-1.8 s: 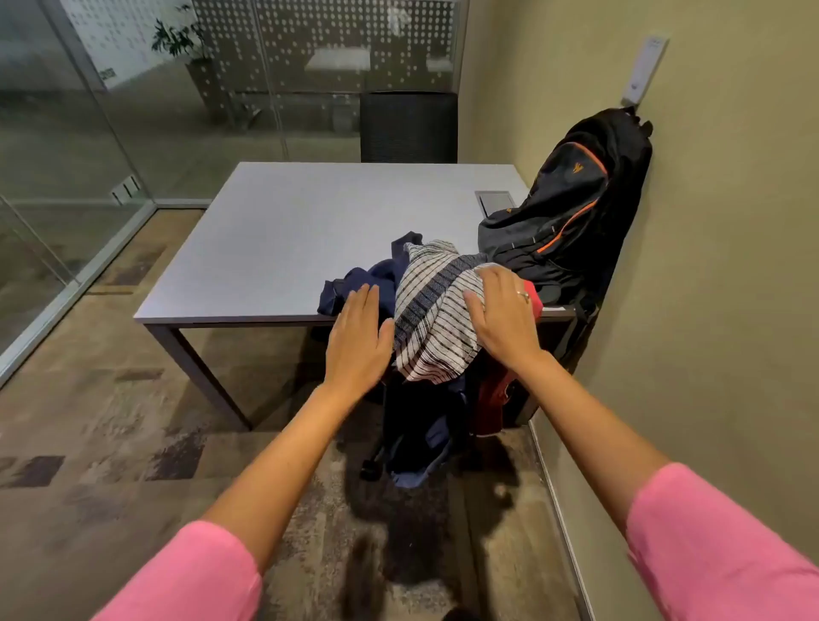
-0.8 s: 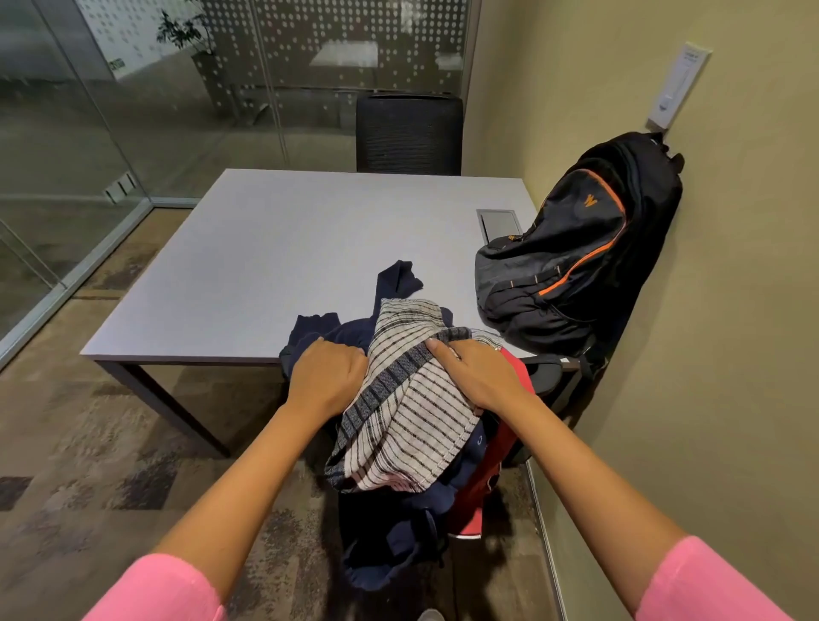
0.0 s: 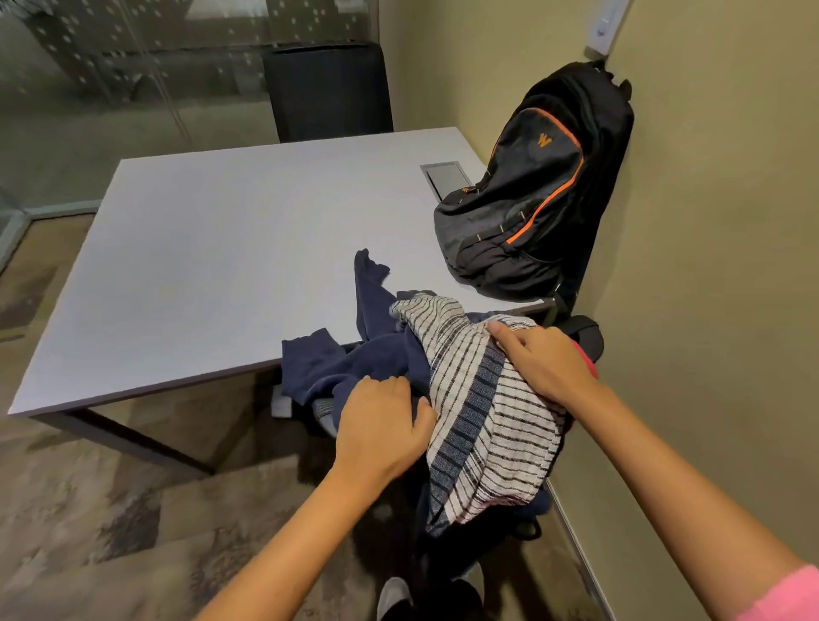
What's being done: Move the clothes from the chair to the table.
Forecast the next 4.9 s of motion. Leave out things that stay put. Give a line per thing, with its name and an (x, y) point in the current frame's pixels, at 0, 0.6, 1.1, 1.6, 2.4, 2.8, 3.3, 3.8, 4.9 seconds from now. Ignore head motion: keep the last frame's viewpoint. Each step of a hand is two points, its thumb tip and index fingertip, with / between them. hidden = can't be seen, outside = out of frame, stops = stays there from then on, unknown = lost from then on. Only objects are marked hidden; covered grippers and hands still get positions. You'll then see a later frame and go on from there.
dark blue hoodie: (371, 361) (458, 411) (516, 452) (583, 470) (606, 515) (626, 504) (627, 499) (526, 458) (124, 378)
black and white striped cloth: (486, 410) (610, 447) (681, 458) (719, 454) (691, 429) (674, 429) (686, 414) (519, 336) (158, 243)
red garment: (585, 361) (635, 354) (699, 363) (770, 382) (770, 382) (754, 373) (690, 610) hidden (200, 420)
black office chair with armrests: (422, 461) (435, 479) (485, 510) (633, 570) stops
left hand: (421, 394)/(399, 419) (555, 461)/(509, 416) (684, 532)/(602, 450) (685, 503)/(674, 490) (627, 476)/(660, 392) (621, 474)/(650, 412) (624, 431)/(649, 379) (459, 353)/(480, 296) (114, 287)/(111, 220)
right hand: (493, 323)/(534, 360) (600, 354)/(635, 404) (676, 373)/(658, 386) (752, 493)/(723, 402) (695, 503)/(724, 409) (697, 506)/(704, 433) (745, 468)/(742, 398) (573, 372)/(561, 306) (207, 260)/(169, 204)

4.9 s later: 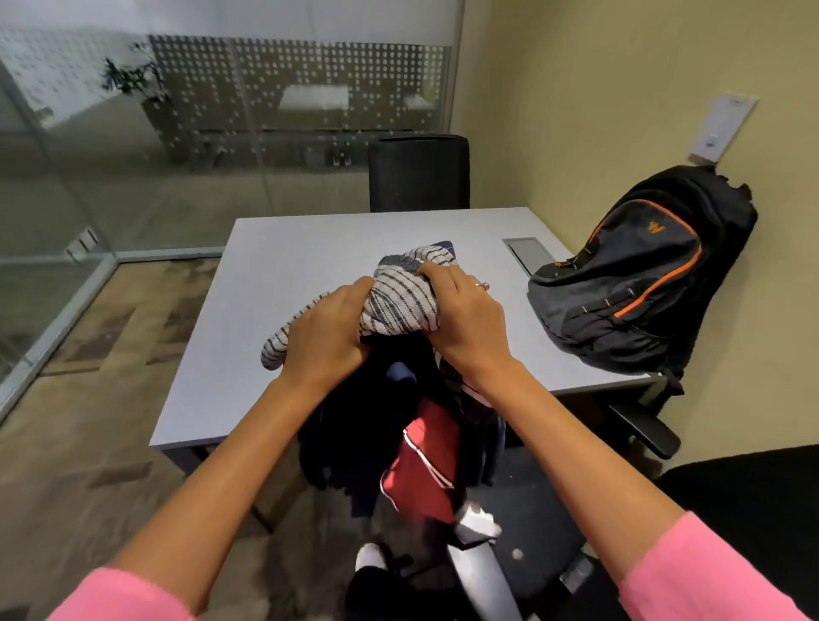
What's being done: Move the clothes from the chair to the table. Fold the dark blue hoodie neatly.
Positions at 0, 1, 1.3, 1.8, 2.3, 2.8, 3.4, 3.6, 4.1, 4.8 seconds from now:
dark blue hoodie: (358, 416) (317, 248) (329, 330) (327, 386) (334, 390) (335, 372) (300, 336) stops
black and white striped cloth: (397, 297) (328, 117) (330, 226) (328, 285) (335, 289) (324, 273) (318, 247) (319, 219) (376, 215) (484, 223)
red garment: (422, 464) (364, 252) (357, 316) (362, 339) (367, 359) (372, 328) (376, 329) stops
mauve garment: hidden (350, 299) (356, 339) (351, 377) (380, 368) (418, 302) stops
left hand: (351, 332)/(364, 276) (295, 151)/(305, 107) (298, 263)/(319, 224) (287, 331)/(316, 295) (296, 331)/(315, 294) (310, 318)/(307, 281) (296, 265)/(298, 256) (313, 222)/(318, 208) (348, 222)/(346, 216) (359, 264)/(352, 259)
right hand: (434, 314)/(421, 266) (352, 135)/(348, 105) (355, 252)/(347, 222) (339, 348)/(350, 306) (399, 360)/(368, 320) (388, 307)/(363, 280) (328, 266)/(341, 239) (302, 243)/(334, 219) (402, 232)/(399, 198) (502, 225)/(506, 212)

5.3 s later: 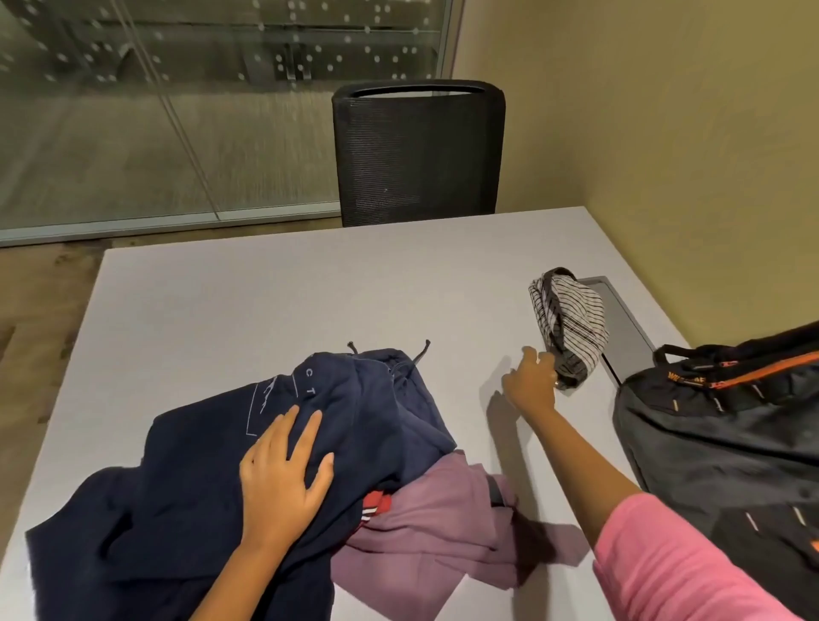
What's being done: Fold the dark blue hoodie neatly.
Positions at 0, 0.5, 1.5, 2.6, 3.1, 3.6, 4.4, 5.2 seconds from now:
dark blue hoodie: (237, 474) (232, 489) (250, 501) (278, 494) (312, 479) (314, 476) (315, 471) (330, 495)
red garment: (375, 506) (375, 506) (316, 475) (420, 355) (536, 265) (592, 229) (515, 302) (554, 294)
mauve garment: (442, 531) (442, 531) (455, 577) (479, 401) (634, 264) (699, 235) (618, 322) (618, 322)
left hand: (326, 452)/(313, 419) (305, 518)/(294, 459) (126, 479)/(137, 471) (203, 450)/(199, 468) (241, 438)/(242, 441) (272, 433)/(262, 433) (297, 429)/(278, 424) (307, 426)/(285, 418)
right hand: (514, 378)/(526, 354) (356, 452)/(366, 419) (329, 564)/(288, 509) (530, 318)/(520, 277) (746, 120)/(755, 77) (754, 101)/(759, 66) (457, 358)/(462, 334) (526, 356)/(526, 341)

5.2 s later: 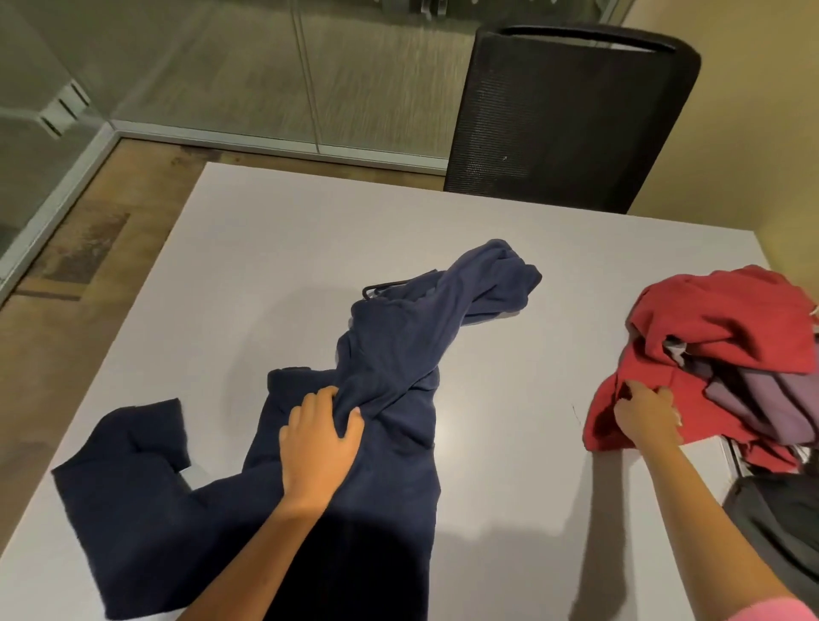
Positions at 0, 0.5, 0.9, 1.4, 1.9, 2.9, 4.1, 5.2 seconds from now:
dark blue hoodie: (358, 467) (335, 498) (328, 559) (308, 615) (245, 556) outside outside outside
red garment: (697, 346) outside stops
left hand: (355, 410)/(335, 393) (334, 429)/(335, 406) (318, 572)/(340, 529) (305, 529)/(309, 488) (122, 431)/(116, 420) (135, 357)/(81, 411) (150, 427)/(180, 372) (88, 250)/(112, 200)
right hand: (626, 405)/(630, 385) (383, 444)/(415, 420) (401, 513)/(413, 514) (397, 610)/(410, 581) (464, 419)/(502, 368) (298, 344)/(418, 387) (522, 414)/(517, 337) (470, 161)/(456, 189)

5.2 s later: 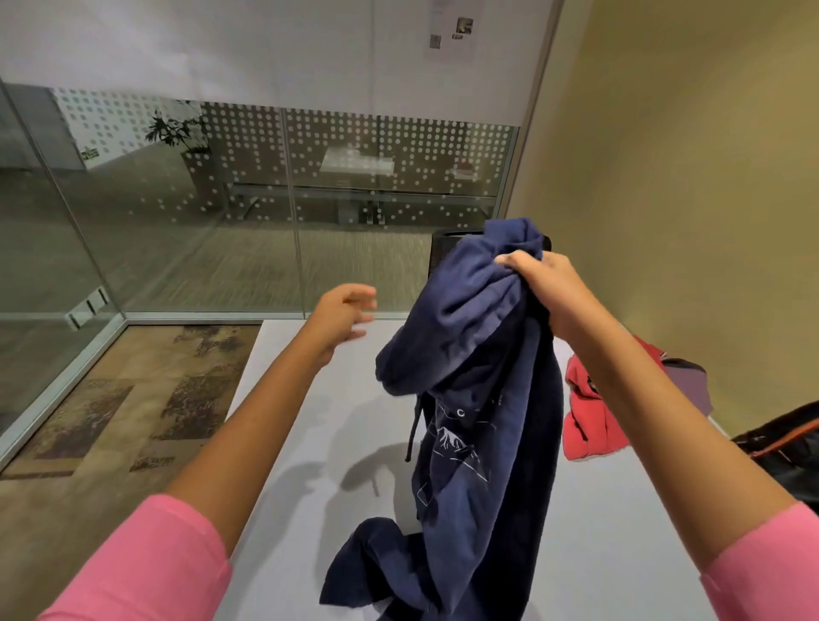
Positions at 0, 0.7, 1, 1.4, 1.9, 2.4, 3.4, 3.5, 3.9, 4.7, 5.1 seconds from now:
dark blue hoodie: (480, 423) (506, 408) (518, 402) (499, 416) (484, 418) (471, 410) (437, 449) (433, 455) (424, 525) (427, 396) (415, 260)

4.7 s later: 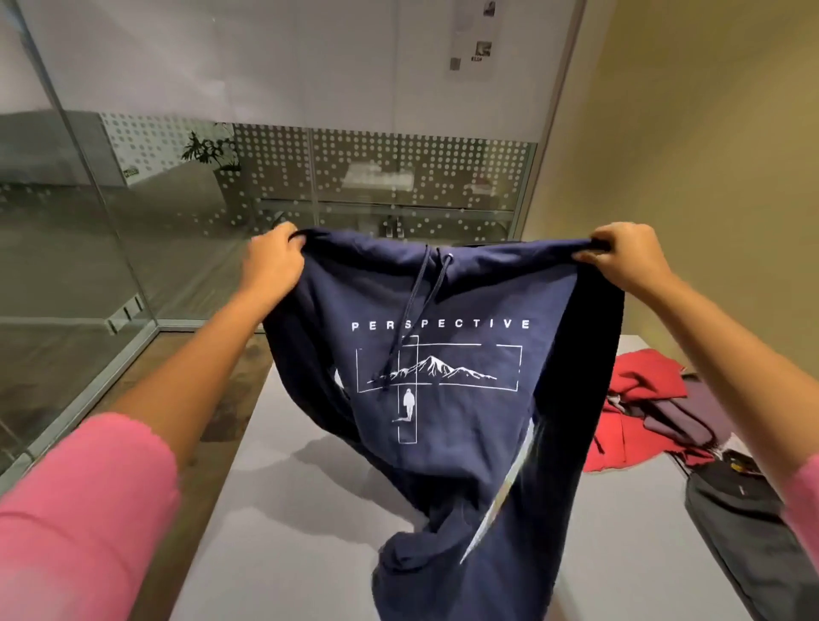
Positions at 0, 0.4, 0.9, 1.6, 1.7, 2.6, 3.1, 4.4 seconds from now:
dark blue hoodie: (442, 397) (432, 269) (398, 293) (452, 400) (452, 407) (428, 433) (394, 452) (392, 469)
left hand: (297, 230)/(293, 236) (285, 34)/(275, 44) (263, 119)/(249, 121) (444, 276)/(451, 266) (466, 291)/(468, 286) (430, 300)/(434, 310) (340, 362)/(348, 363) (434, 445)/(435, 442)
right hand: (580, 246)/(602, 254) (632, 78)/(635, 80) (563, 100)/(606, 115) (449, 264)/(448, 261) (455, 274)/(449, 267) (532, 347)/(529, 349) (426, 349)/(413, 334) (444, 445)/(446, 447)

